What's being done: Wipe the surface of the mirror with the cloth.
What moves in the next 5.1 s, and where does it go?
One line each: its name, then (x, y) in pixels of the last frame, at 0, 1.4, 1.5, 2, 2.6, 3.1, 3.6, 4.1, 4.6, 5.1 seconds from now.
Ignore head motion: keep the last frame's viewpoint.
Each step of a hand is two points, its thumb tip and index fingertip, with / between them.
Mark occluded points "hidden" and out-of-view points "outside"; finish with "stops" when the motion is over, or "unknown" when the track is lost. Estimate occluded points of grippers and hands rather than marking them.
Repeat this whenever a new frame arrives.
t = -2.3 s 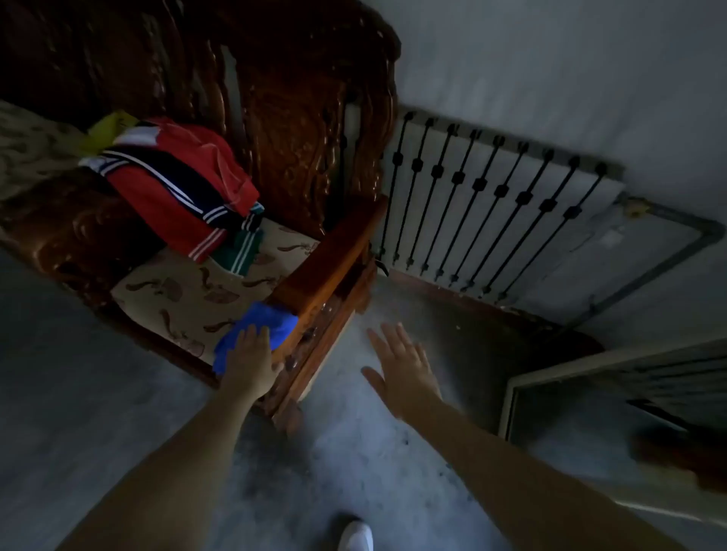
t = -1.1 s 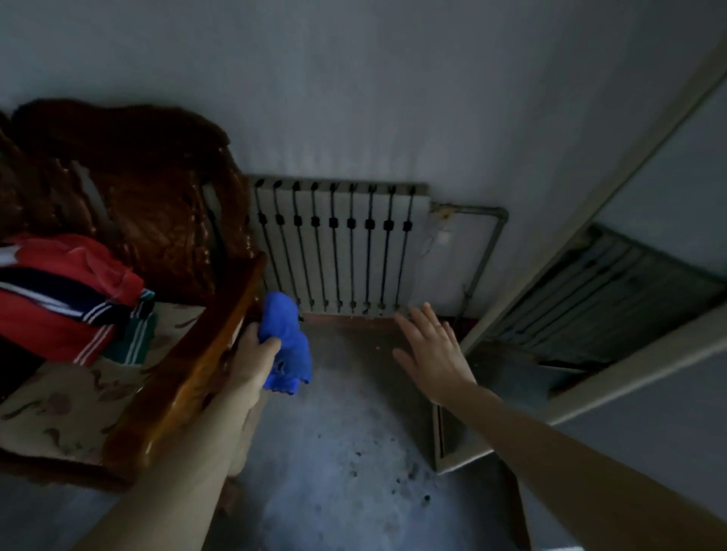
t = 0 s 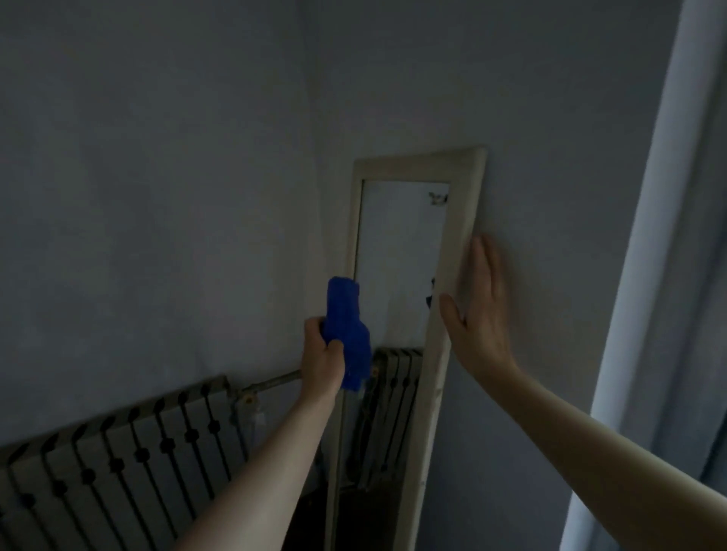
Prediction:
blue cloth: (346, 334) (404, 228) (411, 231) (366, 216) (406, 253) (391, 262) (367, 258) (409, 272) (362, 295) (405, 309)
left hand: (330, 345)/(333, 322) (415, 225)/(396, 197) (427, 233)/(411, 201) (370, 209)/(357, 192) (427, 261)/(411, 228) (403, 259)/(379, 235) (372, 255)/(358, 239) (421, 275)/(403, 246) (363, 294)/(347, 286) (422, 320)/(402, 288)
right hand: (446, 292)/(477, 241) (432, 238)/(451, 227) (427, 244)/(447, 231) (430, 244)/(448, 227) (445, 239)/(437, 241) (433, 252)/(431, 265) (431, 263)/(431, 270) (434, 263)/(432, 266) (431, 265)/(429, 274) (423, 311)/(416, 317)

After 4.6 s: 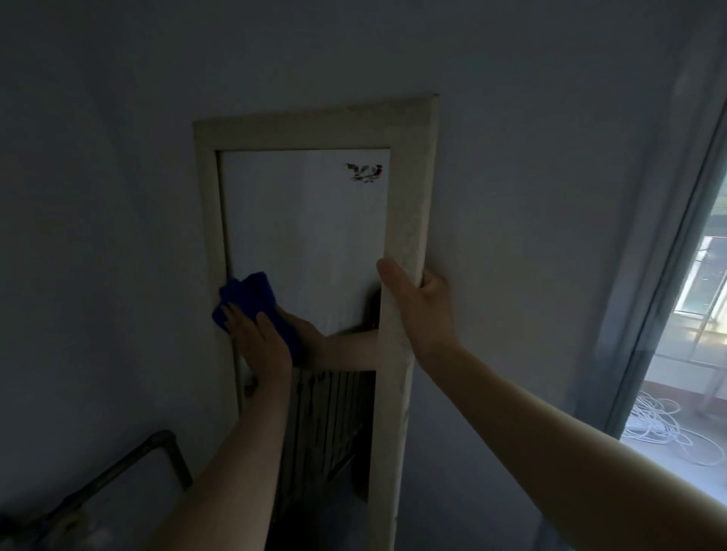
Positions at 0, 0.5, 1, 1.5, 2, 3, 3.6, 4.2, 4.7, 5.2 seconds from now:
blue cloth: (251, 314) (343, 324) (287, 346) (283, 337) (266, 375) (294, 388) (316, 390) (335, 398) (263, 379) (318, 445)
left hand: (255, 312)/(224, 306) (367, 331)/(336, 297) (297, 338)/(262, 326) (299, 333)/(268, 311) (275, 368)/(244, 363) (305, 381)/(269, 374) (330, 387)/(295, 371) (357, 409)/(334, 385) (269, 378)/(244, 356) (322, 448)/(303, 420)
right hand: (379, 260)/(378, 272) (375, 321)/(367, 331) (373, 321)/(365, 334) (377, 322)/(366, 343) (377, 321)/(367, 337) (371, 377)/(367, 393) (375, 385)/(372, 392) (366, 416)/(367, 422) (367, 430)/(373, 441) (374, 461)/(374, 438)

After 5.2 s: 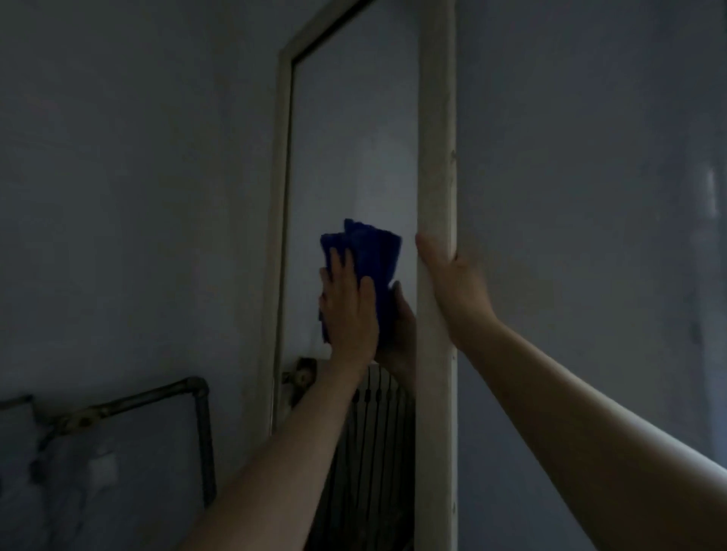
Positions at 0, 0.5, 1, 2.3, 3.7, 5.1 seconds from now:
blue cloth: (358, 275) (318, 297) (389, 292) (361, 333) (293, 388) (378, 413)
left hand: (362, 269)/(342, 242) (318, 292)/(302, 269) (407, 300)/(395, 255) (368, 339)/(356, 301) (294, 392)/(274, 371) (385, 411)/(364, 373)
right hand: (421, 226)/(422, 250) (430, 230)/(421, 261) (426, 256)/(415, 283) (432, 277)/(426, 309) (434, 351)/(435, 390) (430, 415)/(417, 416)

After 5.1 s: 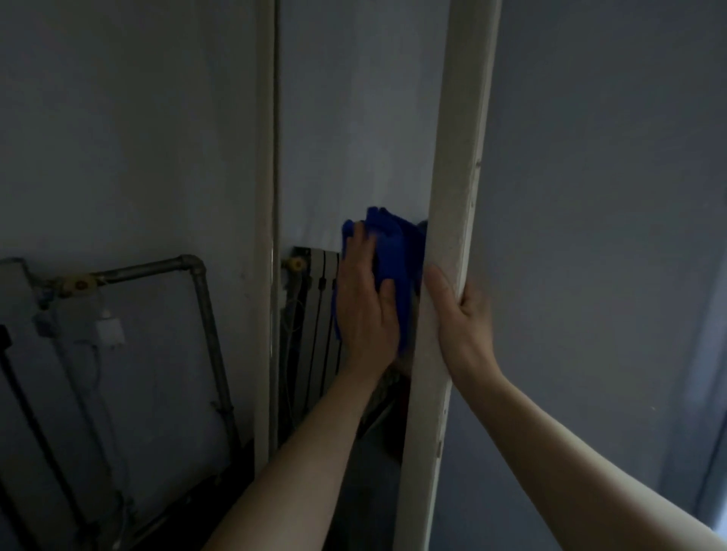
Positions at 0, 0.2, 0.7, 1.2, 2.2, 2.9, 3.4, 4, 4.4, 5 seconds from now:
blue cloth: (376, 270) (308, 283) (385, 306) (321, 344) (294, 346) (374, 378) (368, 410) (296, 394) (348, 442) (329, 448)
left hand: (383, 268)/(362, 231) (301, 274)/(282, 250) (400, 311)/(374, 274) (316, 333)/(291, 315) (286, 340)/(266, 324) (383, 382)/(354, 346) (374, 406)/(341, 375) (293, 387)/(273, 370) (356, 438)/(323, 408) (327, 440)/(302, 418)
right hand: (431, 267)/(417, 272) (431, 268)/(419, 268) (428, 268)/(418, 272) (433, 270)/(431, 262) (422, 322)/(419, 317) (424, 325)/(419, 320) (406, 385)/(410, 371) (408, 385)/(411, 366) (409, 384)/(414, 375) (412, 383)/(415, 375)

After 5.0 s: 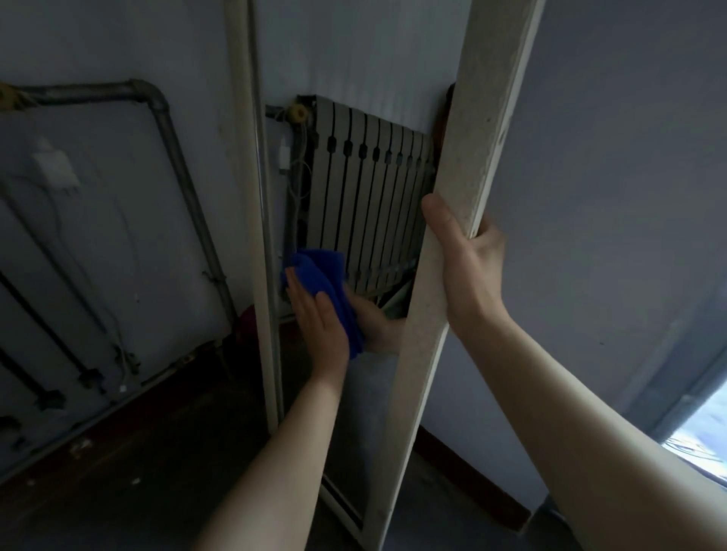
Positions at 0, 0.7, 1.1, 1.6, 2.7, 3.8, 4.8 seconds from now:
blue cloth: (321, 298) (344, 264) (288, 297) (374, 336) (340, 303) (353, 372) (359, 425)
left hand: (320, 288)/(291, 267) (348, 264)/(321, 234) (283, 288)/(261, 276) (400, 349)/(363, 309) (353, 309)/(322, 277) (368, 379)/(340, 348) (377, 451)/(350, 411)
right hand: (427, 196)/(430, 190) (414, 266)/(415, 260) (412, 268)/(419, 257) (415, 268)/(422, 268) (411, 267)/(415, 258) (388, 351)/(399, 344) (386, 390)/(396, 381)

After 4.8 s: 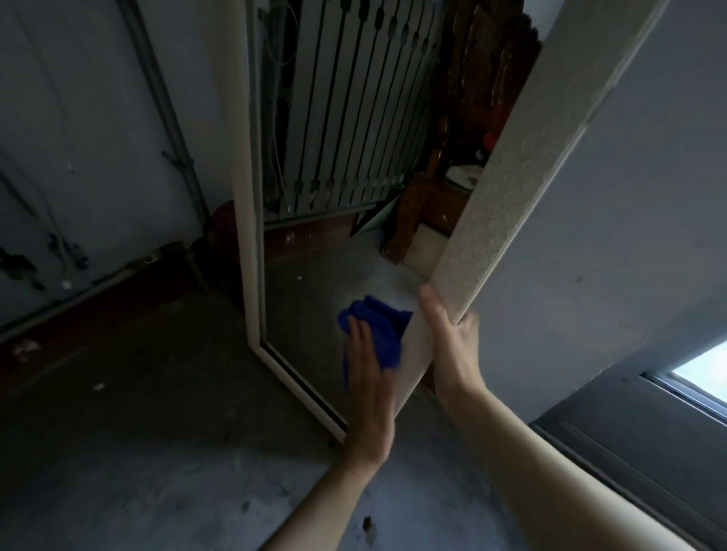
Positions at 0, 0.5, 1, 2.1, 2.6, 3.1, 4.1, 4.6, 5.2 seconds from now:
blue cloth: (371, 334) (298, 279) (321, 343) (279, 314) (282, 345) (331, 398) (334, 368) (361, 432) (342, 400)
left hand: (395, 363)/(359, 319) (304, 272)/(276, 253) (319, 330)/(292, 319) (274, 309)/(256, 294) (275, 338)/(258, 329) (329, 391)/(314, 394) (340, 361)/(314, 337) (355, 424)/(360, 402) (330, 370)/(333, 352)
right hand: (422, 290)/(426, 283) (408, 292)/(411, 285) (412, 296)/(421, 282) (386, 341)/(397, 326) (384, 339)/(387, 329) (384, 333)/(394, 326) (383, 341)/(384, 336) (387, 336)/(395, 329) (385, 339)/(394, 330)

